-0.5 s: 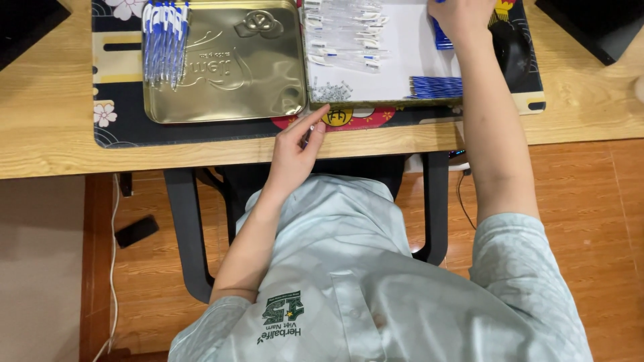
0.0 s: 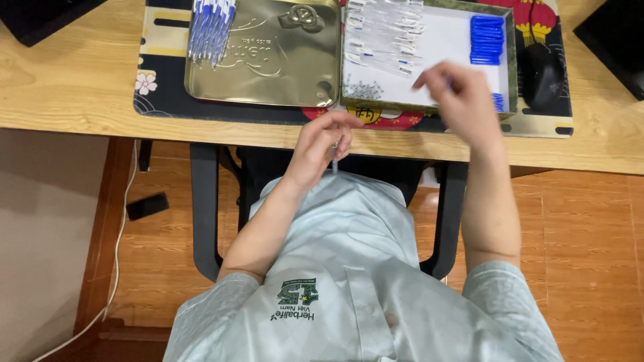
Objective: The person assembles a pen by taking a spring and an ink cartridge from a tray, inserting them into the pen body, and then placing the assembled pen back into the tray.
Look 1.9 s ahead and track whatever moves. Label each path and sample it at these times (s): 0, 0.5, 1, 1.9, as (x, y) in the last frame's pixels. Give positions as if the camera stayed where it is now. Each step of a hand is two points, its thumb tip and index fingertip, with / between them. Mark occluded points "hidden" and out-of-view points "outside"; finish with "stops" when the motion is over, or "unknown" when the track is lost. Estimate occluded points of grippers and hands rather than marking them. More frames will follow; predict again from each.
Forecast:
clear pen body with white clip: (335, 154) (368, 134) (413, 92) (378, 89)
thin blue ink cartridge: hidden (422, 148) (431, 111) hidden
left hand: (340, 132)/(361, 121) (338, 122)/(347, 114) (373, 129)/(376, 116) (361, 121)/(363, 112)
right hand: (421, 78)/(414, 86) (383, 149)/(381, 138) (398, 107)/(392, 100) outside

